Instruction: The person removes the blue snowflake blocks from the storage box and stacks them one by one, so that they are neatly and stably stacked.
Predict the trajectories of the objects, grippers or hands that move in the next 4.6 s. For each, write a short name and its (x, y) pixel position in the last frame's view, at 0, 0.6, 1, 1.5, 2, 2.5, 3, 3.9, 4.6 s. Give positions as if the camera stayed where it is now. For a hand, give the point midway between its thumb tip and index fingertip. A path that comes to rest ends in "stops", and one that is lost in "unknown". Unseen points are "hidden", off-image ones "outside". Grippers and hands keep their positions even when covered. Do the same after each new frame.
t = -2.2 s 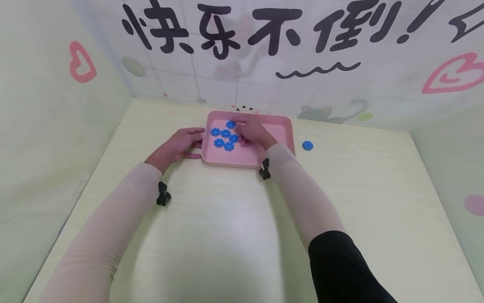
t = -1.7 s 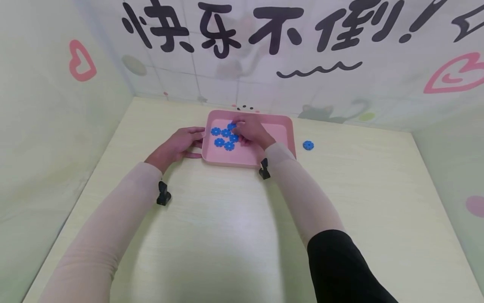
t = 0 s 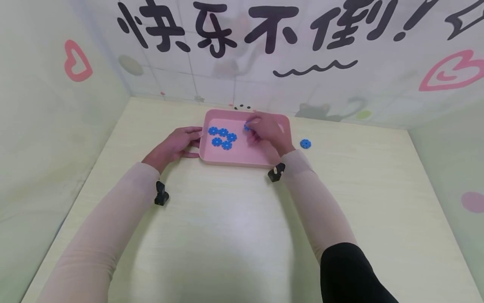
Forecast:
blue snowflake block: (247, 127) (266, 123) (280, 124) (297, 130) (308, 137) (306, 142) stops
right hand: (247, 124) (268, 119) (281, 120) (300, 126) (313, 133) (311, 137) (310, 139) (314, 133) (298, 112)

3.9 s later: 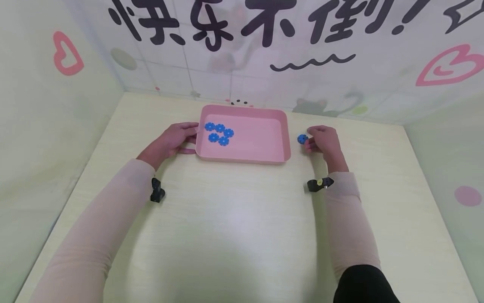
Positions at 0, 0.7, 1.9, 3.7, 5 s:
blue snowflake block: (228, 133) (228, 133) (228, 133) (235, 131) (283, 125)
right hand: (311, 129) (295, 108) (246, 118) (234, 134) (283, 123)

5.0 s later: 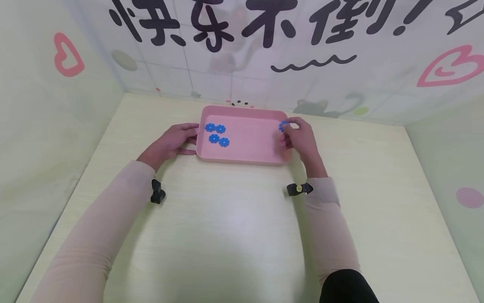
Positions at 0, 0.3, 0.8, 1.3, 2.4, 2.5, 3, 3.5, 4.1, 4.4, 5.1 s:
blue snowflake block: (284, 126) (296, 128) (306, 133) (303, 139) stops
right hand: (284, 123) (298, 125) (308, 130) (307, 134) (309, 125) (307, 122) (284, 113) (261, 118) (236, 129) (229, 134) (223, 142)

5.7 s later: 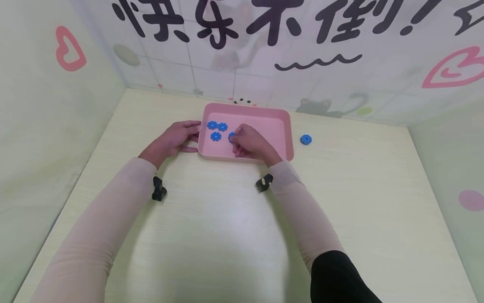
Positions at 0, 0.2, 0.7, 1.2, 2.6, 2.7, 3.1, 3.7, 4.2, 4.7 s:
blue snowflake block: (232, 136) (237, 135) (252, 127) (274, 123) (309, 132) (309, 134) (307, 137) stops
right hand: (232, 139) (235, 135) (252, 126) (275, 119) (313, 128) (313, 129) (311, 133) (309, 134) (310, 133) (311, 124)

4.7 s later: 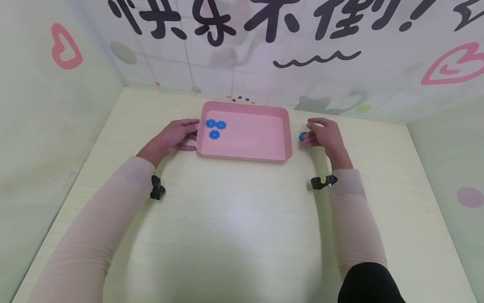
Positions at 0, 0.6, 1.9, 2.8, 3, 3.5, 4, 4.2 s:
right hand: (310, 122) (291, 107) (237, 116) (222, 121) (222, 122) (224, 127) (226, 132) (227, 132)

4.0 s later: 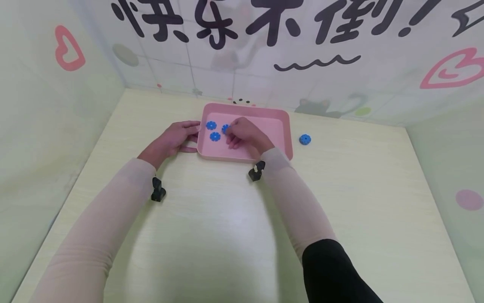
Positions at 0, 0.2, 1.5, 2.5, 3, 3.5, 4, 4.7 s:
blue snowflake block: (226, 130) (229, 130) (279, 121) (308, 135) (305, 139) stops
right hand: (226, 134) (228, 134) (279, 118) (312, 131) (308, 135) (309, 136) (310, 134) (300, 114)

